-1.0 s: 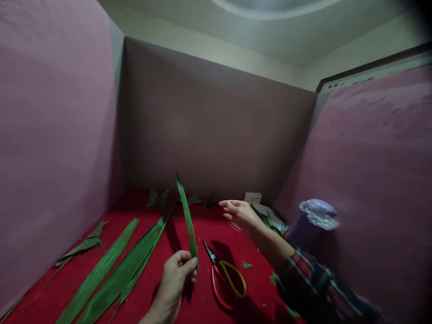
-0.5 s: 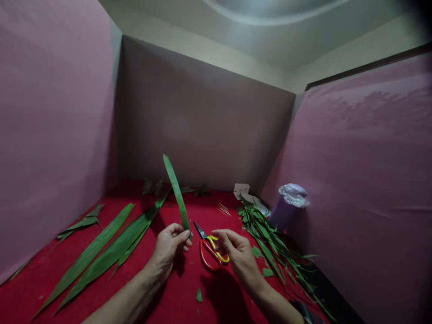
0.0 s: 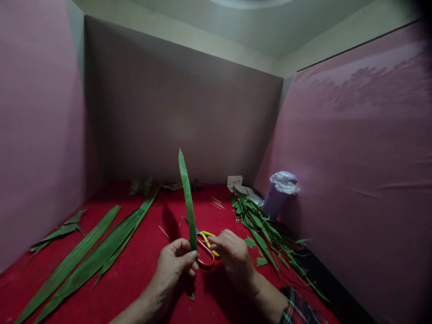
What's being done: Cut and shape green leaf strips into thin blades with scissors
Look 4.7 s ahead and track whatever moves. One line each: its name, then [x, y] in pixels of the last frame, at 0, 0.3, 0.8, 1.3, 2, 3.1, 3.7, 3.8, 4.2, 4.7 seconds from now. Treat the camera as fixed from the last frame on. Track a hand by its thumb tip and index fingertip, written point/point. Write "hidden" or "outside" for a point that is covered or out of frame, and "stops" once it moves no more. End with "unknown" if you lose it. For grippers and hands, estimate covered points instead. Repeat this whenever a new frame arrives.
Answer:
long green leaf: [188, 199] [167, 196] [165, 185] [187, 214] [196, 220] [198, 194] [222, 209] [230, 200] [248, 201] [263, 201]
wooden toothpick: [204, 235] [204, 247] [212, 251] [203, 254] [205, 255] [211, 255] hidden hidden hidden hidden
left hand: [200, 249]/[191, 254] [191, 239]/[182, 248] [190, 238]/[183, 244] [197, 246]/[193, 249] [201, 251]/[198, 253] [204, 252]/[194, 254] [209, 257]/[205, 261] [210, 262]/[208, 263] [211, 264]/[206, 262] [209, 262]/[206, 259]
right hand: [214, 244]/[206, 242] [210, 249]/[208, 251] [217, 241]/[215, 248] [209, 253]/[209, 257] [214, 253]/[213, 254] [216, 250]/[214, 253] [212, 249]/[213, 254] stops

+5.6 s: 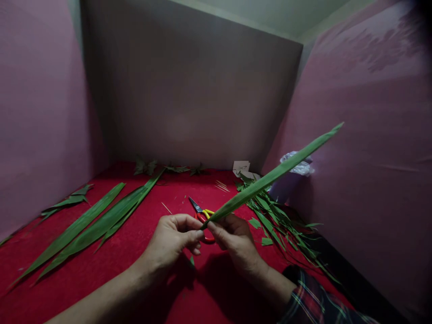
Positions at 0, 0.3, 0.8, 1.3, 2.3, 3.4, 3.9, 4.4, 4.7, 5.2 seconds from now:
long green leaf: [271, 176] [267, 175] [252, 180] [250, 181] [247, 181] [221, 179] [220, 181] [269, 195] [277, 208] [283, 193]
wooden toothpick: hidden hidden hidden hidden hidden [208, 227] [213, 218] [218, 255] stops
left hand: [210, 233]/[204, 231] [211, 234]/[206, 233] [211, 231]/[204, 236] [209, 228]/[206, 234] [209, 228]/[204, 233] [202, 225]/[201, 226] [203, 224]/[200, 228] [203, 246]/[201, 249] [203, 245]/[202, 250] [211, 230]/[204, 234]
right hand: [209, 222]/[210, 227] [209, 221]/[209, 226] [209, 223]/[208, 229] [210, 222]/[209, 227] [209, 223]/[211, 230] [220, 218]/[210, 226] [223, 214]/[216, 223] [208, 242]/[207, 234] [208, 244]/[210, 242] [211, 227]/[211, 228]

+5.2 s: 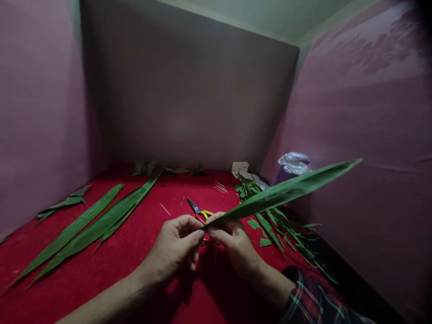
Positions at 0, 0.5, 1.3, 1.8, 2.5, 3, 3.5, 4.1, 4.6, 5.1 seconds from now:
long green leaf: [280, 193] [282, 207] [277, 205] [273, 207] [272, 209] [271, 215] [272, 223] [256, 209] [237, 208] [226, 200]
wooden toothpick: [216, 256] [216, 256] [216, 256] [216, 256] [216, 256] [216, 256] [216, 256] [216, 256] [207, 242] [198, 230]
left hand: [209, 231]/[202, 235] [206, 226]/[199, 232] [205, 222]/[203, 230] [205, 223]/[204, 231] [209, 230]/[205, 228] [208, 227]/[205, 229] [207, 226]/[205, 228] [190, 210]/[188, 211] [187, 206]/[185, 210] [191, 216]/[190, 218]
right hand: [209, 228]/[209, 228] [209, 227]/[209, 228] [213, 221]/[213, 225] [214, 222]/[214, 225] [215, 222]/[217, 225] [213, 225]/[214, 227] [213, 226]/[214, 226] [213, 227]/[206, 229] [217, 247]/[218, 254] [209, 242]/[202, 246]

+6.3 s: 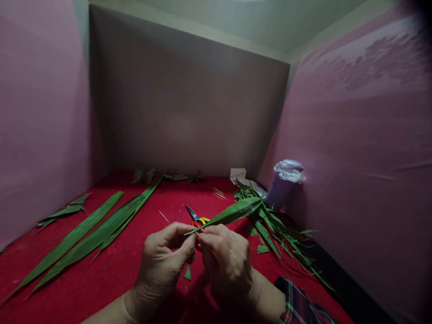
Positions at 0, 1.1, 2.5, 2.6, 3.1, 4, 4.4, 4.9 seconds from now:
long green leaf: [231, 213] [233, 217] [241, 217] [240, 218] [239, 221] [239, 224] stops

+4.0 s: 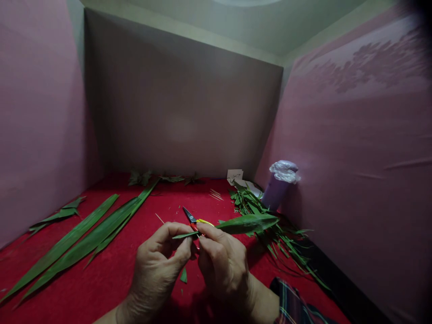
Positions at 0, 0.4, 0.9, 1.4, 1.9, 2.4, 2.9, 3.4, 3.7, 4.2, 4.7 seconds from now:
long green leaf: [234, 225] [234, 225] [236, 226] [236, 228] [233, 226] [230, 224] [225, 218] [225, 217] [224, 222] stops
left hand: [194, 238]/[192, 237] [195, 238]/[193, 236] [197, 237]/[197, 234] [197, 238]/[195, 238] [194, 241]/[195, 240] [193, 245]/[196, 243] [191, 247]/[194, 246] [190, 244]/[194, 244] [191, 245]/[193, 243] [192, 245]/[194, 244] [193, 247]/[195, 251]
right hand: [203, 250]/[198, 243] [203, 250]/[197, 244] [202, 245]/[197, 241] [200, 249]/[196, 244] [202, 253]/[197, 246] [203, 260]/[197, 248] [205, 251]/[202, 250] [206, 251]/[200, 250] [206, 254]/[198, 247] [204, 256]/[197, 251] [204, 256]/[198, 255]

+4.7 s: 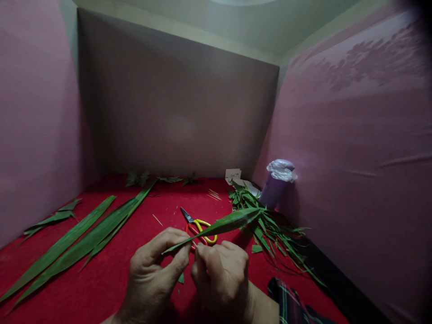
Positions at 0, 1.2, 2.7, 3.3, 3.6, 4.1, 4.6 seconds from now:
left hand: [188, 248]/[191, 252] [188, 244]/[193, 243] [191, 241]/[193, 242] [191, 245]/[195, 242] [192, 244]/[195, 241] [193, 245]/[196, 241] [194, 245]/[196, 244]

